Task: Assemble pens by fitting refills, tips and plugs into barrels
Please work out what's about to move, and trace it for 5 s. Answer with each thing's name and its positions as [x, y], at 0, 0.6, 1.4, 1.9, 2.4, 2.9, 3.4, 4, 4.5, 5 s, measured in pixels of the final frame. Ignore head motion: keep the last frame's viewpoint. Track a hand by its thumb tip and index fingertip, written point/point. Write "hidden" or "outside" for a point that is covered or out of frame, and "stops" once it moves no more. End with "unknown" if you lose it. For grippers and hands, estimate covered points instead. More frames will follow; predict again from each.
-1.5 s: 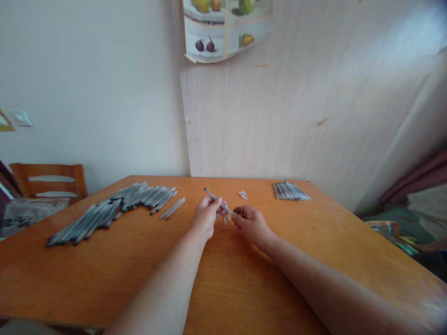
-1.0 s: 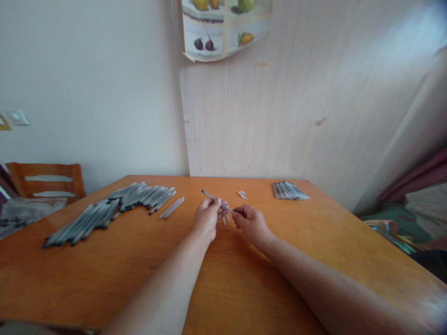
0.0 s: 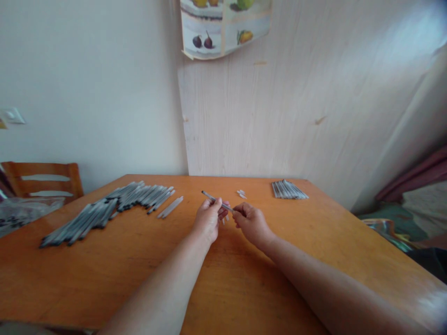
grey pen with black end: [219, 202] [217, 201] [219, 201] [241, 187] [279, 174] [291, 183] [291, 185] stops
right hand: [234, 213]/[233, 215] [234, 212]/[233, 211] [236, 209]/[234, 213] [254, 197]/[252, 200] [285, 181]/[283, 186] [297, 189]/[297, 191] [295, 191]/[295, 193] [294, 193]/[295, 194] [302, 191]/[300, 196] [299, 192]/[296, 199]

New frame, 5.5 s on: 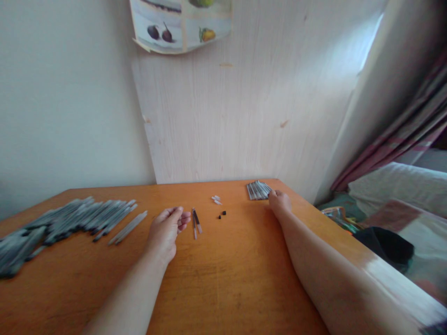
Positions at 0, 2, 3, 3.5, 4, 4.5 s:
translucent pen barrel: [131, 227] [131, 225] [148, 217] [157, 212] stops
thin black ink refill: [194, 223] [194, 223] [194, 223] [194, 223] [193, 222] [186, 229]
left hand: [185, 210]/[182, 211] [138, 223]/[136, 222] unknown
right hand: [273, 192]/[270, 198] [258, 191]/[257, 197] [254, 188]/[252, 194] [220, 206]/[219, 208] [197, 232]/[201, 233] [200, 236]/[203, 233]

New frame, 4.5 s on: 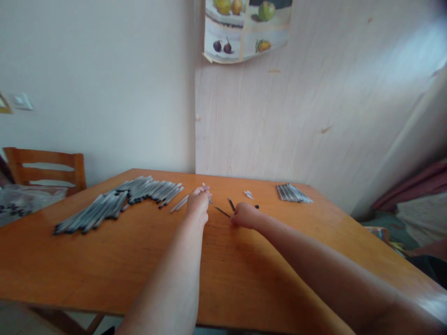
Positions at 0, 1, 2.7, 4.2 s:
translucent pen barrel: [206, 193] [205, 194] hidden [227, 196]
thin black ink refill: [223, 212] [228, 213] [229, 213] [239, 198]
right hand: [236, 220]/[237, 219] [240, 224]/[241, 224] [244, 223]/[243, 223] [246, 198]/[248, 201]

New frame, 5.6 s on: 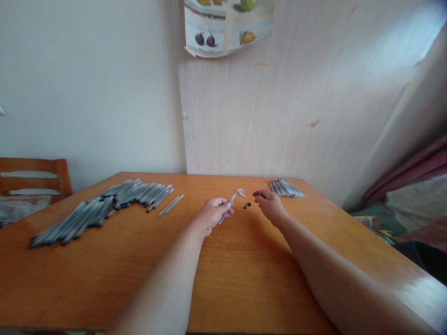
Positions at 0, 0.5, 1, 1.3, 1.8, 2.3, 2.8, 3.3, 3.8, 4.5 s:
small black end plug: [245, 207] [245, 207] [244, 210] [245, 204] [247, 191] [246, 193] stops
right hand: [256, 199]/[252, 196] [248, 208]/[244, 207] [246, 212]/[244, 214] [245, 210]/[245, 213] [250, 190]/[248, 194] [247, 192]/[247, 198] [247, 192]/[247, 198] [247, 193]/[247, 200] stops

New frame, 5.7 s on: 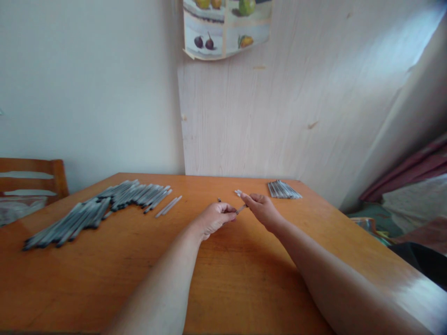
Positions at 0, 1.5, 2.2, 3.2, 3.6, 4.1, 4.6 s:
small black end plug: [247, 205] [246, 197] stops

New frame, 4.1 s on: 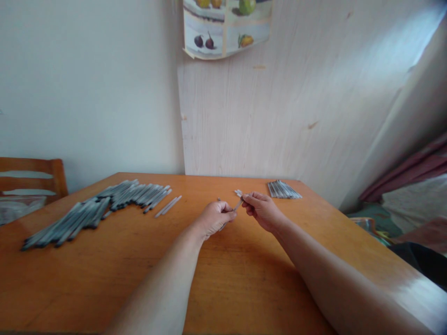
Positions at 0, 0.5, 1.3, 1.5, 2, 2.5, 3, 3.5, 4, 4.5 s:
translucent pen barrel: [232, 212] [231, 214] [231, 215] [231, 214] [219, 204] [212, 199] [210, 198] [210, 198] [207, 196] [204, 193]
small black end plug: [242, 197] [242, 197] [242, 198] [241, 198] [222, 186] [210, 182] [207, 181] [207, 181] [200, 181] [190, 185]
small clear pen tip: hidden hidden hidden hidden hidden hidden [239, 193] [240, 194] [236, 194] [226, 205]
left hand: [238, 214]/[233, 217] [237, 210]/[239, 217] [237, 214]/[235, 219] [238, 214]/[235, 219] [224, 201]/[223, 204] [216, 195]/[216, 198] [213, 193]/[214, 196] [213, 192]/[214, 197] [211, 191]/[210, 194] [210, 191]/[207, 194]
right hand: [244, 196]/[247, 202] [245, 195]/[247, 202] [243, 196]/[246, 202] [243, 197]/[245, 203] [258, 193]/[258, 196] [249, 196]/[248, 197] [241, 195]/[242, 194] [242, 197]/[240, 194] [235, 196]/[238, 196] [230, 204]/[229, 208]

